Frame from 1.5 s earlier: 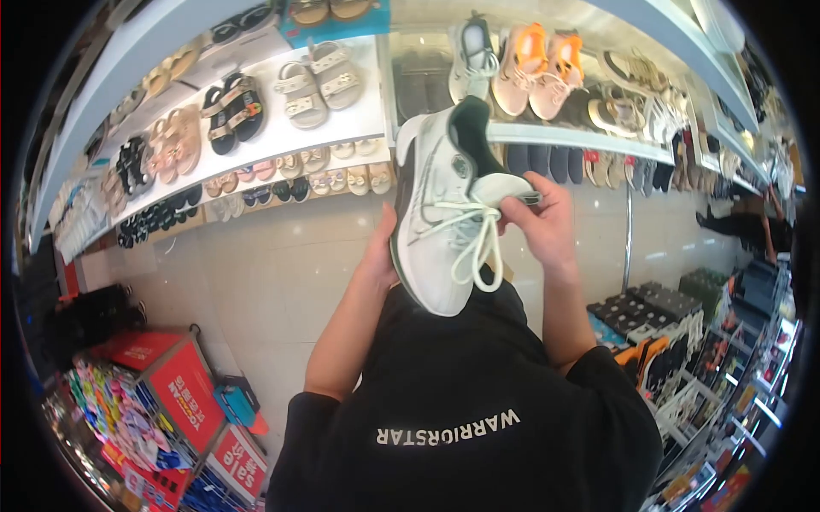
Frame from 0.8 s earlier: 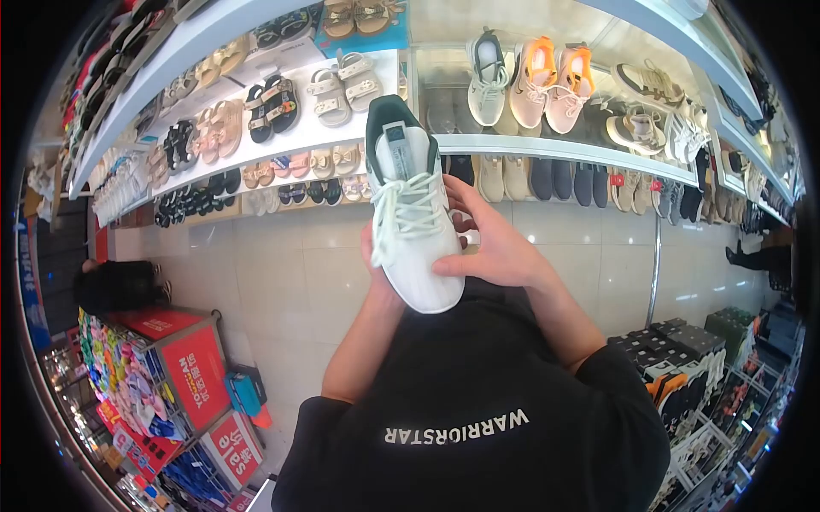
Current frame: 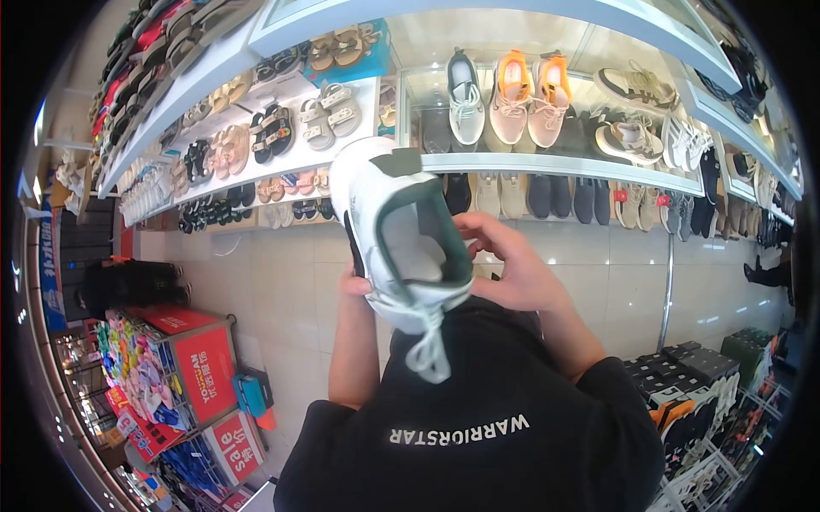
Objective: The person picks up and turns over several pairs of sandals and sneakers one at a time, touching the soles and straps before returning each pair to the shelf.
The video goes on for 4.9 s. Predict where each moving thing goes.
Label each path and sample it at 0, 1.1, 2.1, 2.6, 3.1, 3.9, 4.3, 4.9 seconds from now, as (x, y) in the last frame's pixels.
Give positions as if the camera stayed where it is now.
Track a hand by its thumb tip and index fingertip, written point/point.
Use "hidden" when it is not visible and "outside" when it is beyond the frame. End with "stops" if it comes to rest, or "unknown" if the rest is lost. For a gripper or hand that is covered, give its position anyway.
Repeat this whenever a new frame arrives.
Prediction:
white and green sneaker: (404, 237) (418, 209) (393, 195) (360, 199) (335, 201) (350, 187) (373, 168) (400, 105)
left hand: (367, 282)/(399, 220) (393, 270)/(376, 204) (386, 286)/(364, 220) (352, 276)/(355, 229) (335, 260)/(340, 229) (358, 245)/(348, 212) (374, 228)/(360, 194) (367, 236)/(362, 212)
right hand: (456, 293)/(449, 223) (452, 196)/(451, 198) (431, 191)/(437, 188) (395, 190)/(400, 187) (376, 190)/(382, 187) (374, 178)/(390, 175) (391, 161)/(408, 158) (395, 103)/(414, 91)

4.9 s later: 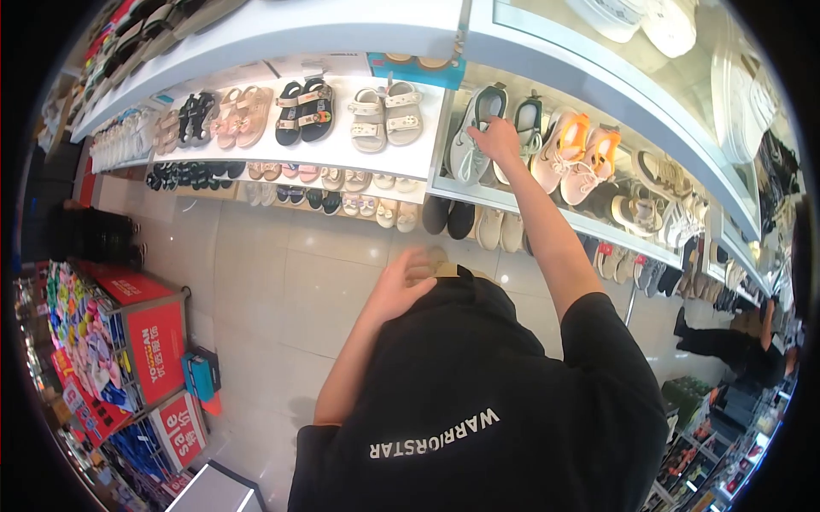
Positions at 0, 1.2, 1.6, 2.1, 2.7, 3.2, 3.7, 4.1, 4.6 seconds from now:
white and green sneaker: (475, 136) (476, 138) (454, 134) stops
pair of cream sandals with checkered bows: (415, 59) (415, 59) (415, 59) (401, 36) (396, 60) (240, 238) (208, 266) (182, 277) (180, 272)
left hand: (432, 282)/(422, 249) (398, 286)/(392, 262) (314, 295)/(315, 272) (269, 282)/(273, 260) (244, 255)/(249, 238) (190, 252)/(206, 216) (164, 267)/(183, 238) (149, 271)/(181, 252) (171, 236)/(188, 245)
right hand: (469, 131)/(488, 123) (482, 143)/(501, 125) (434, 165)/(460, 144) (393, 51)/(405, 22) (381, 55)/(405, 31) (260, 236)/(247, 224) (198, 284)/(198, 272) (186, 302)/(182, 286) (162, 277)/(176, 275)

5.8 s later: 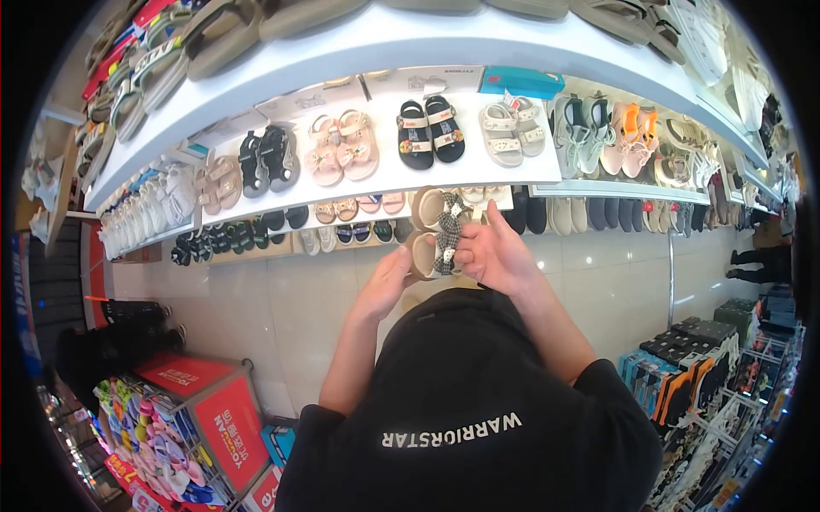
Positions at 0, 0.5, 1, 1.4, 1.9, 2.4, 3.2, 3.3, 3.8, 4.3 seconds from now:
pair of cream sandals with checkered bows: (442, 233) (498, 179) (516, 59) stops
pair of black sandals with blue and green straps: (444, 45) (444, 45) (444, 45) (444, 45) (441, 34) (322, 301) (275, 363) (282, 345) (381, 233) (457, 96)
left hand: (404, 243)/(429, 241) (441, 242)/(459, 215) (461, 266)/(459, 238) (460, 273)/(458, 246) (419, 319)/(418, 290) (309, 357)/(316, 312) (251, 386)/(262, 352) (257, 348)/(272, 339) (330, 306)/(368, 265) (379, 266)/(426, 223)
right hand: (495, 200)/(443, 224) (507, 163)/(499, 177) (518, 68)/(524, 55) (481, 46)/(483, 25) (433, 43)/(443, 29) (360, 332)/(338, 315) (296, 393)/(290, 378) (292, 374)/(289, 357) (376, 260)/(385, 253) (459, 114)/(465, 103)

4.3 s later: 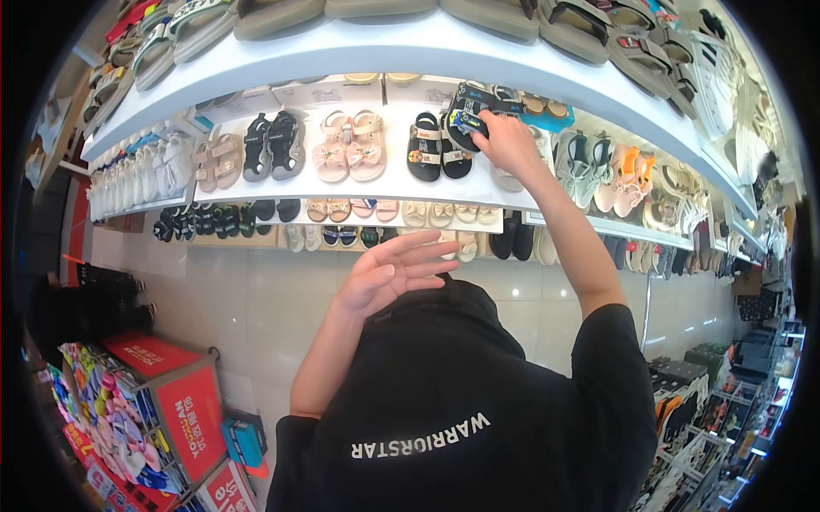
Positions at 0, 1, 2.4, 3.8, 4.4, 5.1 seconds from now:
pair of black sandals with blue and green straps: (478, 115) (452, 66) stops
pair of pink sandals with bows: (350, 146) (350, 146) (299, 295) (233, 311) (242, 319) (251, 316)
left hand: (392, 267)/(438, 232) (353, 300)/(388, 266) (235, 308)/(237, 285) (194, 331)/(210, 305) (212, 322)/(223, 312) (223, 312)/(237, 302)
right hand: (477, 133)/(483, 123) (376, 146)/(374, 124) (293, 277)/(265, 276) (222, 354)/(203, 330) (230, 359)/(211, 334) (244, 356)/(234, 329)

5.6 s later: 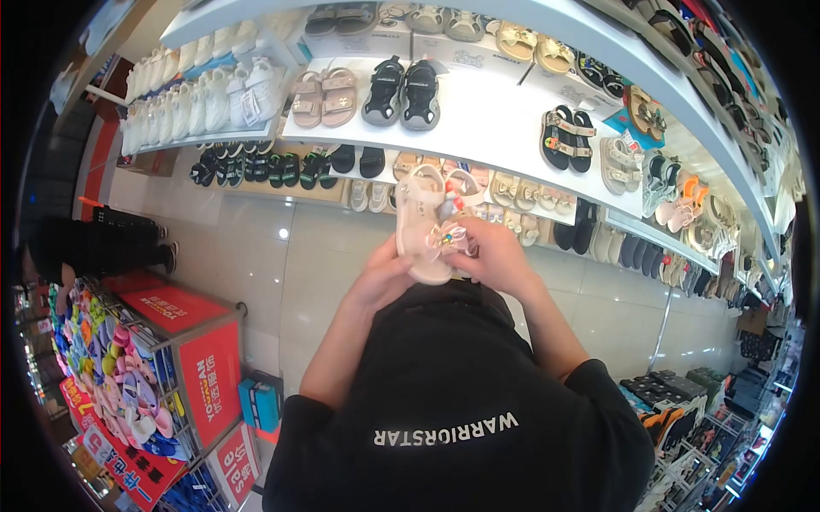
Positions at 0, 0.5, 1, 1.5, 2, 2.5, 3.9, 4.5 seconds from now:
pair of pink sandals with bows: (438, 223) (491, 114) (487, 108) (491, 110) stops
pair of black and grey closed-toe sandals: (401, 93) (401, 93) (401, 93) (401, 93) (399, 92) (396, 106) (339, 267) (250, 233)
left hand: (408, 251)/(424, 221) (467, 156)/(472, 154) (455, 190)/(462, 187) (435, 172)/(446, 173) (373, 161)/(389, 163) (342, 176)/(360, 178) (264, 234)/(334, 222) (249, 293)/(238, 203)
right hand: (445, 257)/(452, 233) (489, 134)/(500, 119) (488, 128)/(498, 104) (502, 132)/(499, 113) (377, 96)/(397, 72) (376, 106)/(398, 89) (353, 270)/(355, 253) (302, 214)/(278, 207)

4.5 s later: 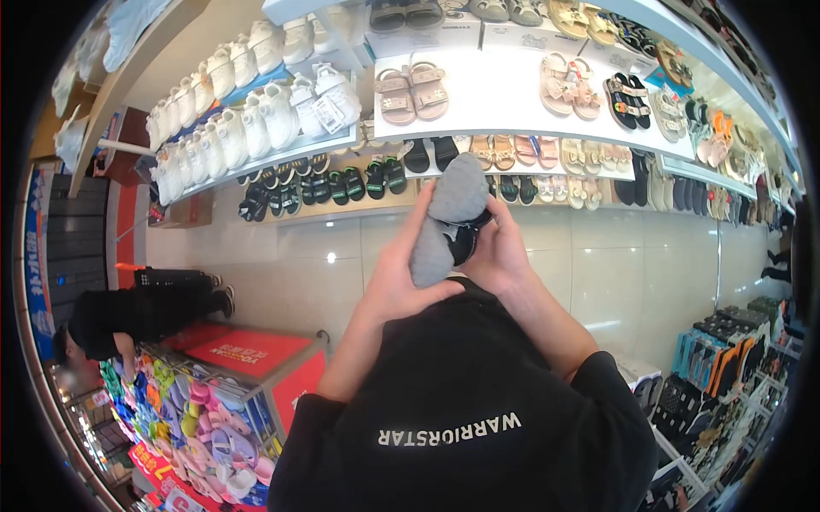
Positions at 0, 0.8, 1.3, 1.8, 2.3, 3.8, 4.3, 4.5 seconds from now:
pair of black and grey closed-toe sandals: (451, 220) (426, 214) (469, 180) (506, 105) (496, 88) stops
pair of beige-pink double-strap sandals: (411, 92) (411, 92) (411, 92) (411, 92) (411, 92) (409, 184) (383, 230) (397, 258)
left hand: (468, 287)/(433, 188) (394, 222)/(380, 184) (445, 207)/(420, 163) (501, 134)/(504, 127) (457, 145)/(459, 140) (338, 175)/(351, 164) (325, 227)/(331, 202) (342, 253)/(352, 240)
right hand: (488, 195)/(448, 194) (462, 234)/(452, 228) (506, 182)/(495, 185) (497, 77)/(519, 93) (477, 67)/(499, 74) (431, 165)/(404, 152) (416, 202)/(382, 190) (429, 231)/(395, 219)

